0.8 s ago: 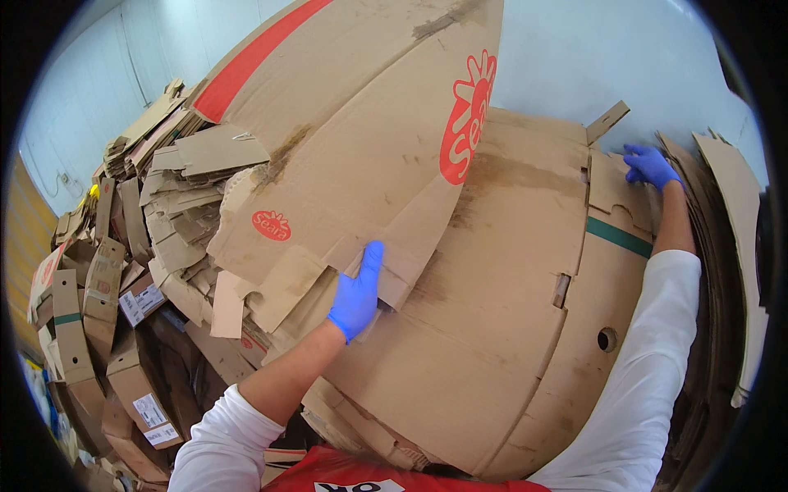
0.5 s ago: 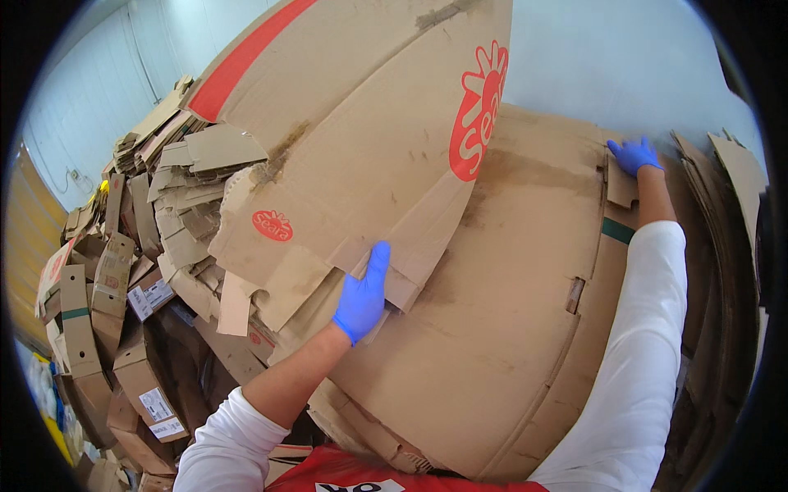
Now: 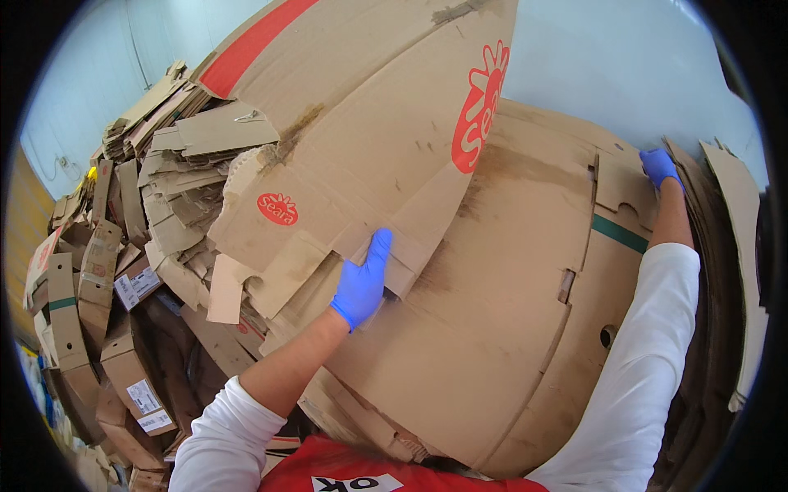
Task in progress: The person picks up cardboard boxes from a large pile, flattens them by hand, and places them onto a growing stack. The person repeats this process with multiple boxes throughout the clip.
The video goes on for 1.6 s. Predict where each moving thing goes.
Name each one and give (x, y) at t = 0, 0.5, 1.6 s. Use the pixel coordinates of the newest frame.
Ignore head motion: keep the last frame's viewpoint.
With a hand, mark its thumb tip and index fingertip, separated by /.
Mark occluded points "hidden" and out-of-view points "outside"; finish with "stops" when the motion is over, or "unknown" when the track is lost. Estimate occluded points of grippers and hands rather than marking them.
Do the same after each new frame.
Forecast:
flattened cardboard boxes with red Seara logos: (359, 141) (364, 140) (455, 207)
left hand: (386, 233)/(387, 227) (386, 233)/(385, 225) (440, 301)/(477, 273)
right hand: (637, 153)/(638, 163) (651, 164)/(652, 183) (672, 155)/(660, 165)

